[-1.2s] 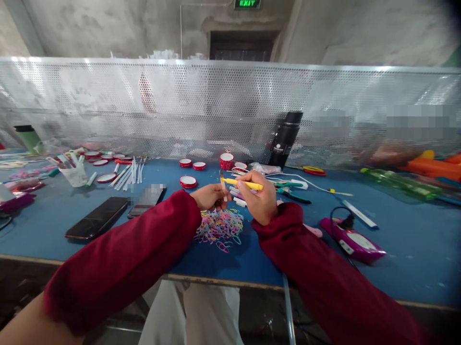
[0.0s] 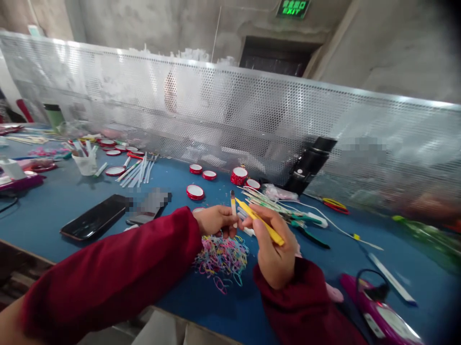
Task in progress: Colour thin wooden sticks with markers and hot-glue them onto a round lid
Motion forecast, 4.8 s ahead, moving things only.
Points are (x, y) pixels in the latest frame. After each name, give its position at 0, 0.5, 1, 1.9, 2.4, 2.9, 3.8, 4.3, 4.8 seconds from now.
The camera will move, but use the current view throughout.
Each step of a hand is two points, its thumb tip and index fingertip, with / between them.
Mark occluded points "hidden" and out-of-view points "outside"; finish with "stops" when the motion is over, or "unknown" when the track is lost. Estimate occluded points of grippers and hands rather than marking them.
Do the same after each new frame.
yellow marker: (260, 221) (261, 223) (272, 211) (231, 193) (168, 188) (242, 191) (272, 236) (270, 235) (269, 233)
thin wooden stick with brown and yellow bands: (234, 209) (235, 210) (232, 201) (256, 233) (249, 233) (245, 221) (242, 225) stops
left hand: (244, 216)/(239, 228) (246, 216)/(246, 227) (238, 204)/(242, 213) (269, 252)/(280, 278) (265, 235)/(263, 271) (258, 226)/(260, 240) (251, 234)/(251, 245) stops
right hand: (256, 221)/(251, 208) (255, 218)/(255, 210) (268, 212)/(264, 201) (229, 192)/(224, 192) (165, 194)/(161, 194) (250, 185)/(235, 187) (263, 230)/(266, 232) stops

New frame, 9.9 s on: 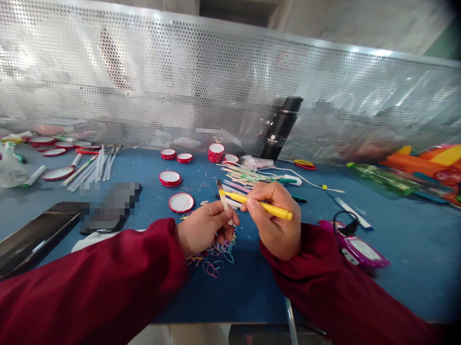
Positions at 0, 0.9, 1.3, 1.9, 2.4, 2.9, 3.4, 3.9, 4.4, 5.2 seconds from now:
left hand: (235, 211)/(236, 222) (237, 212)/(237, 224) (240, 211)/(237, 224) (237, 212)/(237, 224) (237, 212)/(237, 224) (234, 205)/(236, 221) (236, 200)/(237, 206) (237, 204)/(236, 213) stops

